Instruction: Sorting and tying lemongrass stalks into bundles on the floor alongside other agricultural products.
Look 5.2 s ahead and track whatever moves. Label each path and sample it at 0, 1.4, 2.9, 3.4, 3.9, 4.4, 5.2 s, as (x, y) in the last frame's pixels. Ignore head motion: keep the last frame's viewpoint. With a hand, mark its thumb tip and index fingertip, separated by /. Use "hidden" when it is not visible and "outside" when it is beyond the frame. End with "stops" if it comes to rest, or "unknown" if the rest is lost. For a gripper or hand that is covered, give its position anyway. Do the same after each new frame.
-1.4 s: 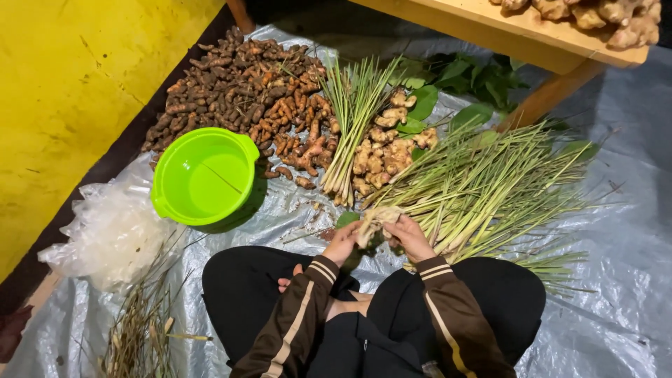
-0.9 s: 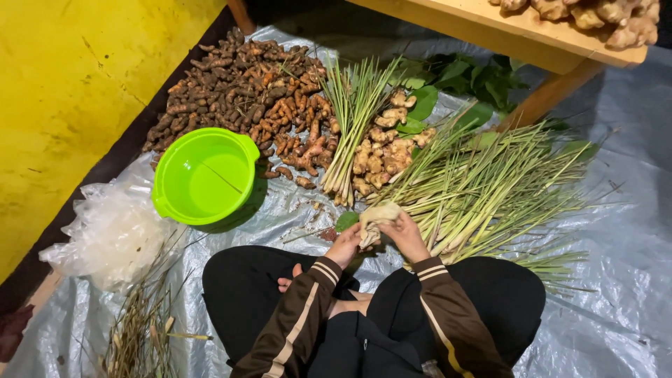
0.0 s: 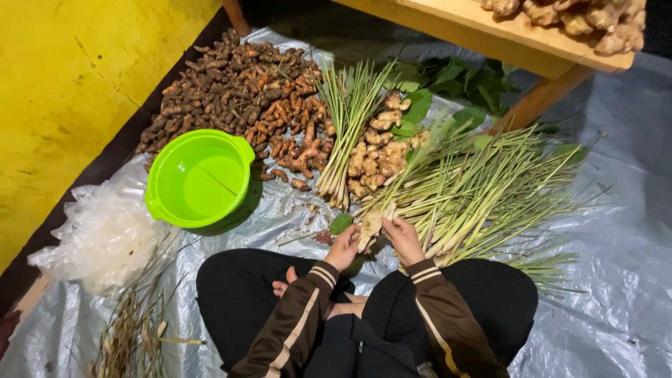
beige wiping cloth: (373, 222) (424, 206) (369, 235) (371, 230) (396, 214) (427, 206) (397, 202)
lemongrass stalk: (412, 171) (434, 205) (316, 167) (328, 152) (355, 123) hidden hidden
left hand: (363, 240)/(368, 230) (361, 231)/(358, 222) (362, 229)/(358, 223) (361, 226)/(357, 218) (342, 191)/(336, 185) (365, 181)/(361, 173) (379, 199)/(377, 201)
right hand: (384, 219)/(385, 223) (428, 199)/(428, 199) (365, 247)/(373, 242) (364, 240)/(365, 237) (388, 215)/(391, 213) (419, 205)/(428, 202) (408, 203)/(409, 193)

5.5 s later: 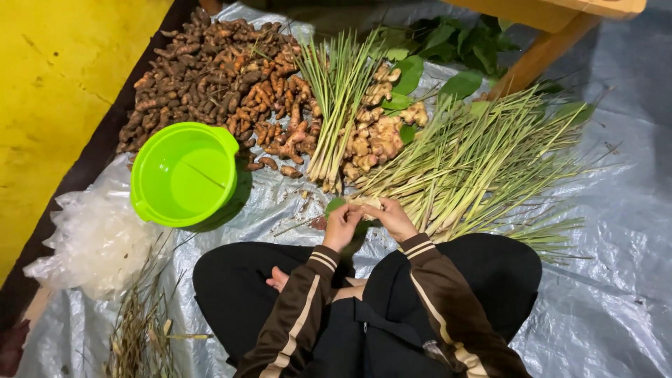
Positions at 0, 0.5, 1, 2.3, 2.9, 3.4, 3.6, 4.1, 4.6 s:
beige wiping cloth: (365, 204) (399, 185) (402, 183) (364, 219) (424, 178) (463, 187) (466, 192) (434, 187) (385, 197)
lemongrass stalk: (418, 176) (419, 182) (417, 177) (357, 139) (345, 104) hidden hidden hidden hidden
lemongrass stalk: hidden hidden hidden hidden hidden hidden (431, 195) (444, 175) (403, 132)
left hand: (362, 212)/(362, 210) (364, 220)/(363, 218) (357, 213)/(356, 208) (355, 205)/(353, 201) (334, 161)/(324, 156) (400, 227)/(392, 219) (415, 241)/(408, 227) (390, 223)/(393, 225) (351, 210)/(357, 202)
right hand: (362, 206)/(366, 206) (399, 183)/(400, 184) (402, 180)/(404, 179) (357, 219)/(368, 222) (442, 170)/(434, 169) (456, 198)/(480, 181) (460, 202)/(484, 186) (440, 187)/(449, 178) (389, 200)/(393, 181)

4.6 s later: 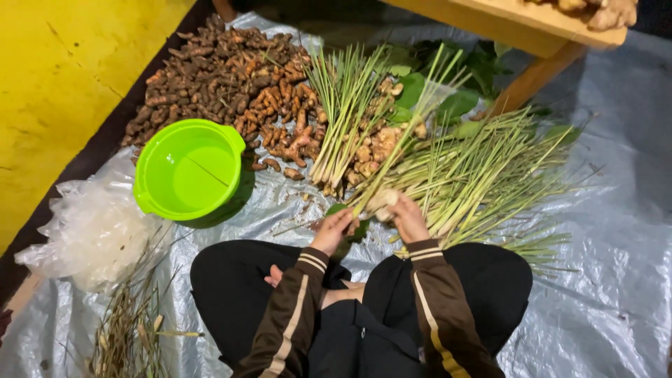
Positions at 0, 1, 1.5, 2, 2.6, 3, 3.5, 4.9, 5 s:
beige wiping cloth: (383, 203) (388, 191) (377, 196) (379, 204) (373, 202) (368, 208) (379, 197) (356, 218) (355, 220)
lemongrass stalk: (403, 142) (384, 129) (391, 135) (391, 138) (408, 148) (400, 146) (422, 163) (370, 137) (363, 136)
left hand: (350, 213)/(356, 207) (345, 213)/(348, 205) (350, 215)/(352, 208) (350, 215)/(352, 207) (357, 219)/(360, 213) (351, 215)/(356, 212) (361, 223)/(367, 220) (350, 211)/(347, 203) (351, 211)/(350, 204)
right hand: (387, 205)/(391, 188) (397, 195)/(400, 193) (386, 194)/(384, 190) (397, 195)/(394, 191) (371, 205)/(386, 191) (376, 216)/(376, 191) (385, 198)/(389, 191) (355, 227)/(359, 214) (353, 229)/(354, 219)

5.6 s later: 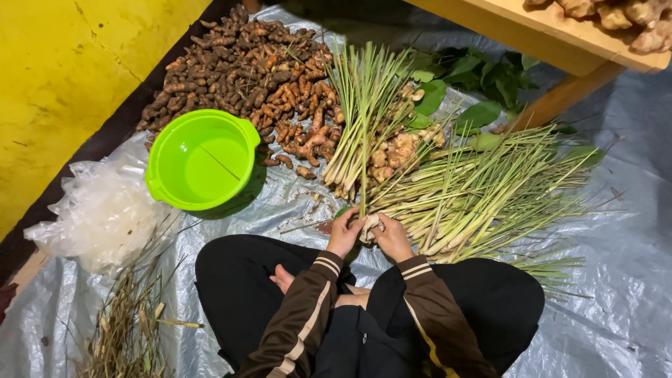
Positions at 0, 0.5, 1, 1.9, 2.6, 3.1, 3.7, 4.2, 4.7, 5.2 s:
beige wiping cloth: (370, 227) (407, 202) (421, 198) (407, 203) (375, 224) (399, 209) (362, 228) (364, 235) (370, 237) (374, 234)
lemongrass stalk: (365, 142) (372, 108) (378, 120) hidden hidden hidden hidden hidden hidden hidden
lemongrass stalk: hidden hidden hidden (416, 152) (433, 188) (429, 185) (400, 175) (355, 159) (349, 151) (347, 151)
left hand: (367, 219)/(362, 208) (354, 178)/(346, 172) (361, 176)/(363, 175) (373, 210)/(377, 207) (370, 229)/(371, 238) (372, 228)/(377, 234) (341, 209)/(361, 210) (364, 218)/(362, 213) (362, 211)/(363, 204) (361, 216)/(361, 208)
right hand: (372, 228)/(370, 223) (410, 206)/(408, 202) (427, 200)/(428, 195) (425, 193)/(411, 189) (375, 217)/(380, 216) (402, 199)/(404, 202) (357, 227)/(361, 221) (360, 234)/(360, 227) (361, 237)/(362, 231) (368, 225)/(367, 224)

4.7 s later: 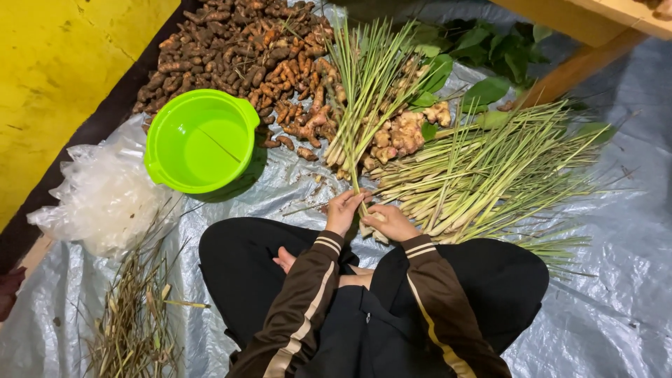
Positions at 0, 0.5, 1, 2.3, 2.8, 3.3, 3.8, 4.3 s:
beige wiping cloth: (373, 220) (377, 217) (391, 196) hidden (407, 190) (460, 185) (487, 194) (454, 205)
lemongrass stalk: (350, 131) (348, 131) (347, 127) (333, 127) (377, 76) hidden hidden hidden
thin lemongrass leaf strip: hidden (368, 158) (385, 166) (301, 207) stops
large bunch of lemongrass: (486, 171) (486, 171) (486, 171) (486, 171) (486, 171) (486, 171) (486, 171) (492, 159)
left hand: (364, 194)/(365, 187) (363, 199)/(363, 191) (356, 195)/(359, 189) (364, 204)/(367, 198) (340, 136)/(339, 136) (366, 160)/(367, 151) (450, 238)/(455, 197) (433, 211)/(450, 195)
right hand: (363, 221)/(365, 215) (371, 208)/(369, 207) (396, 187)/(393, 185) (363, 211)/(361, 213) (420, 176)/(415, 174) (471, 170)/(480, 165) (510, 182)/(520, 181) (474, 191)/(499, 194)

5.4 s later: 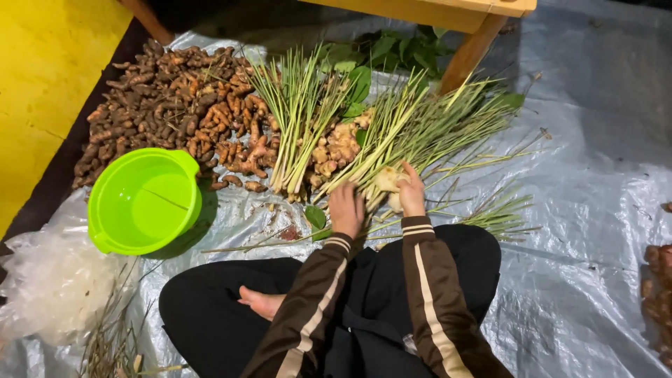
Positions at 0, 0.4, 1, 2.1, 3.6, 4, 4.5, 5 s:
beige wiping cloth: (391, 182) (395, 190) (361, 190) (301, 227) (285, 207) (314, 161) (289, 207) (284, 221)
large bunch of lemongrass: (412, 142) (415, 141) (389, 161) stops
thick pale lemongrass stalk: hidden hidden (339, 164) (259, 155) (304, 126) (329, 139) (303, 124) (249, 140)
left hand: (362, 195)/(356, 183) (359, 204)/(353, 185) (336, 223)/(336, 221) (283, 264)/(283, 252) (283, 236)/(285, 232) (288, 235)/(293, 231) (283, 225)/(280, 219) (278, 216)/(270, 201)
right hand: (398, 183)/(404, 160) (418, 169)/(415, 163) (373, 188)/(378, 180) (312, 228)/(309, 222) (284, 201)/(309, 181) (327, 158)/(337, 143) (279, 207)/(285, 190) (272, 223)/(278, 223)

